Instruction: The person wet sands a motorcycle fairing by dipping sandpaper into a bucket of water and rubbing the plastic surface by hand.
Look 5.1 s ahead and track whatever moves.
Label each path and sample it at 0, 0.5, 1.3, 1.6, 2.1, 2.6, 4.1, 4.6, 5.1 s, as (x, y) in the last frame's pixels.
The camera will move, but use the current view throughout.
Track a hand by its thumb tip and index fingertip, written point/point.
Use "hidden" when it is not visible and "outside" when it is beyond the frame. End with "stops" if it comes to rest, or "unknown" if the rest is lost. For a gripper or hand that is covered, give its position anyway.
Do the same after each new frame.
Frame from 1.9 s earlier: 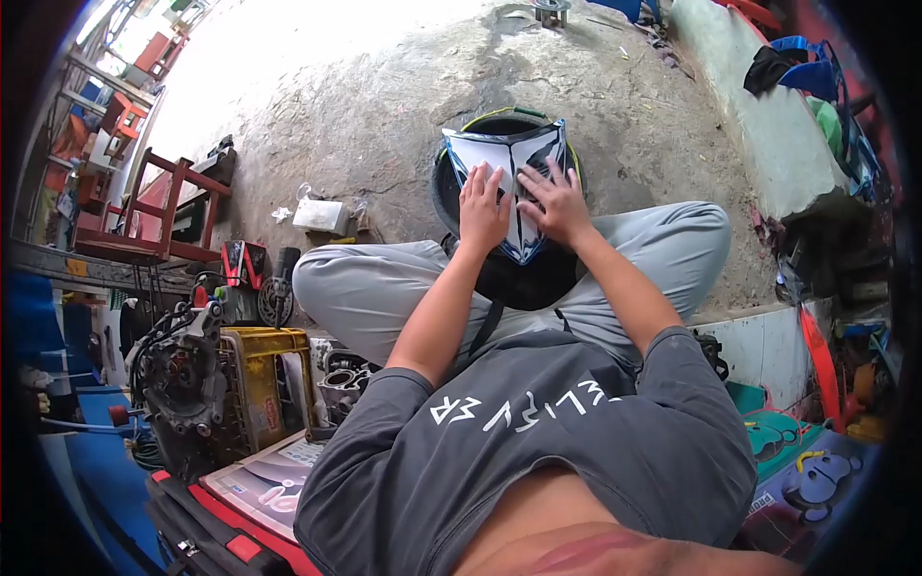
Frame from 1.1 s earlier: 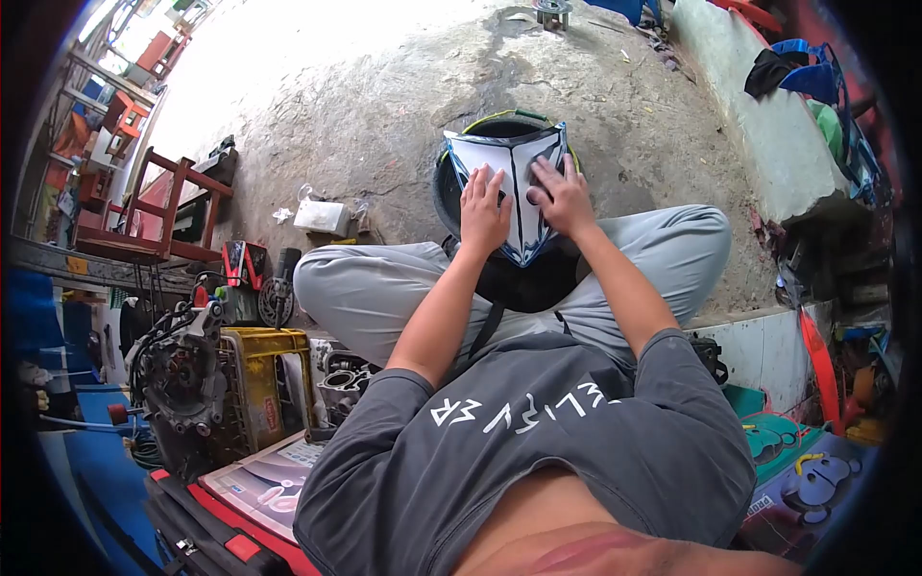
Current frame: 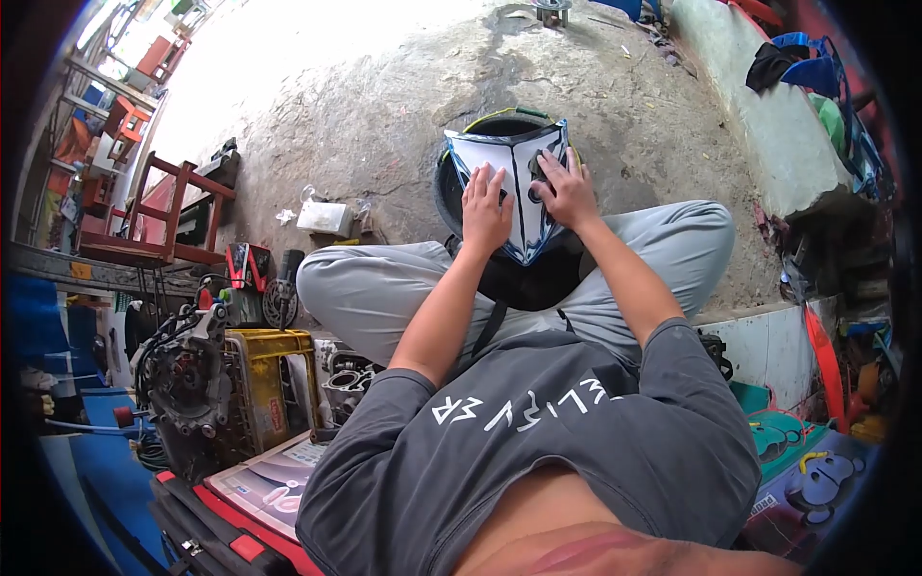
small dark sandpaper piece: (540, 168) (532, 184) (543, 167) (532, 181) (542, 166) (543, 168) (531, 185) (542, 166) (530, 185)
right hand: (532, 184)/(539, 157) (525, 205)/(527, 171) (533, 185)/(543, 157) (523, 207)/(528, 173) (531, 186)/(543, 157) (533, 193)/(547, 162) (524, 205)/(525, 174) (535, 188)/(546, 160) (523, 208)/(526, 174)

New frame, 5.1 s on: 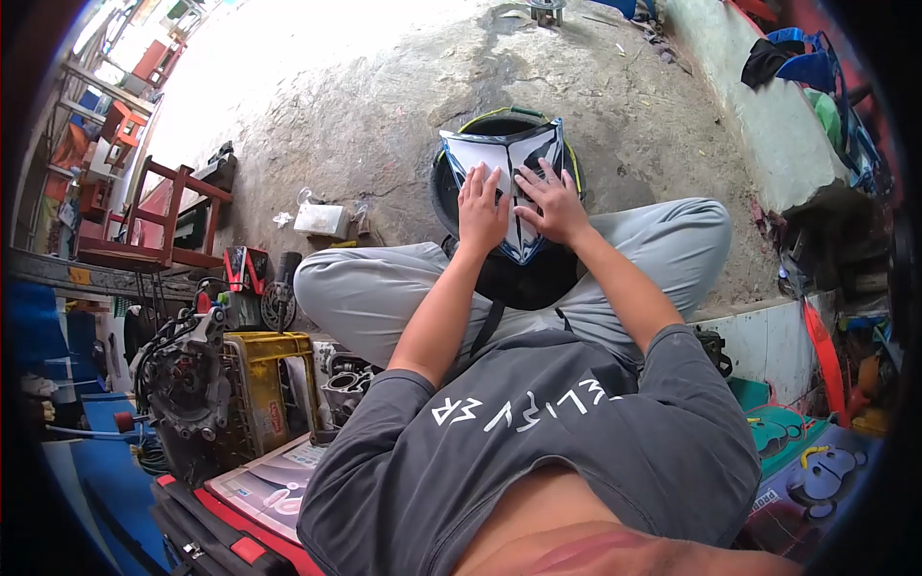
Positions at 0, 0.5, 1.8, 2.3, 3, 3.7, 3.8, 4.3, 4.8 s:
small dark sandpaper piece: (526, 184) (539, 165) (539, 164) (525, 183) (535, 170) (536, 171) (525, 182) (538, 164) (534, 171)
right hand: (519, 207)/(521, 174) (528, 185)/(541, 155) (532, 180)/(542, 154) (516, 213)/(516, 180) (525, 197)/(524, 170) (528, 191)/(526, 169) (522, 206)/(517, 185) (529, 186)/(530, 164) (521, 199)/(527, 171)

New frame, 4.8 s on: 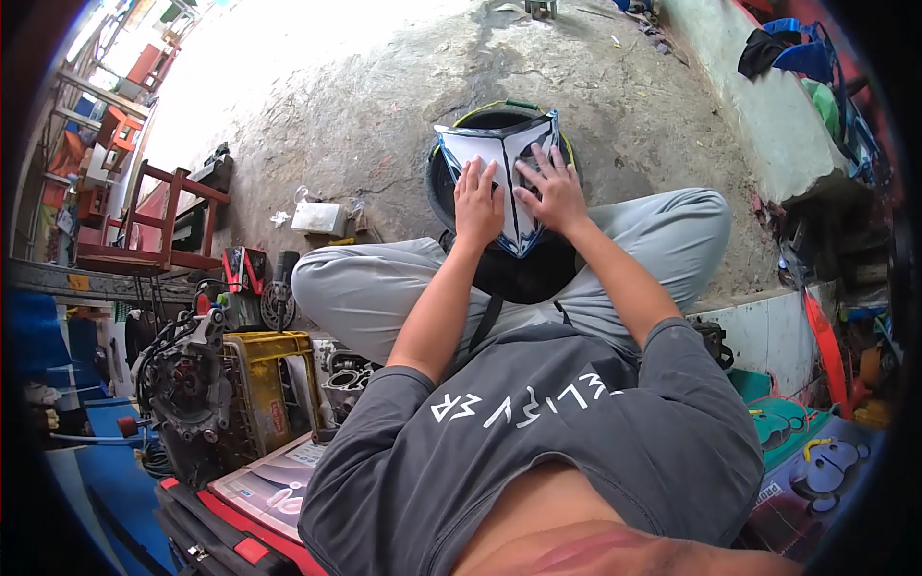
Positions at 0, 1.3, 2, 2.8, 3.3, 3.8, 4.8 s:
small dark sandpaper piece: (530, 164) (524, 180) (528, 171) (530, 163) (532, 170) (526, 160) (517, 147)
right hand: (518, 192)/(523, 164) (516, 204)/(515, 181) (520, 193)/(518, 170) (522, 182)/(525, 154) (530, 184)/(535, 164) (527, 165)/(529, 147) (516, 150)/(546, 129)

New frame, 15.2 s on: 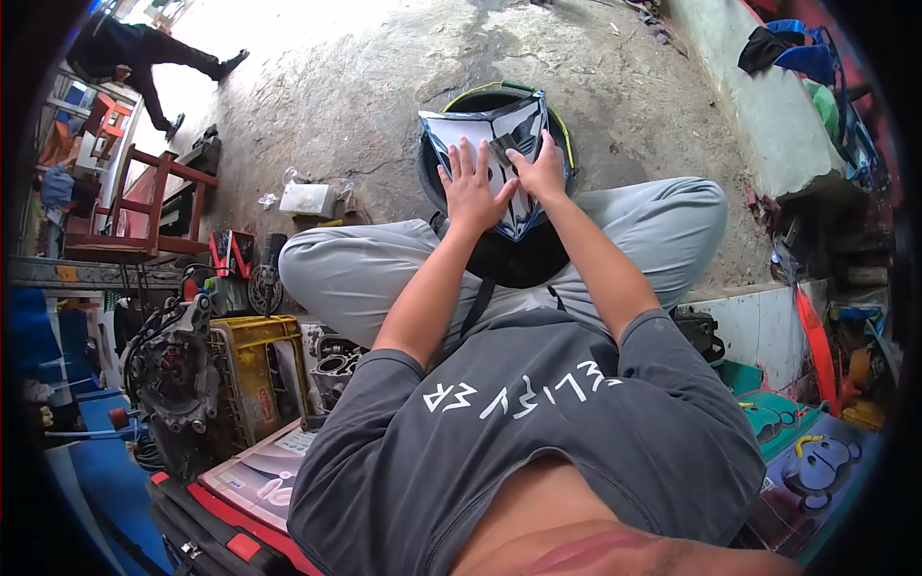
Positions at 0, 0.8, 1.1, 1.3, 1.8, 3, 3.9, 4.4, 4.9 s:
small dark sandpaper piece: (506, 147) (512, 129) (509, 142) (511, 131) (510, 129) (509, 139) (509, 129) stops
right hand: (508, 152)/(547, 130) (513, 135)/(551, 121) (510, 144)/(547, 127) (513, 135)/(550, 121) (512, 133)/(552, 118) (510, 142)/(550, 124) (511, 133)/(548, 114) (511, 134)/(548, 116) (513, 127)/(550, 112)

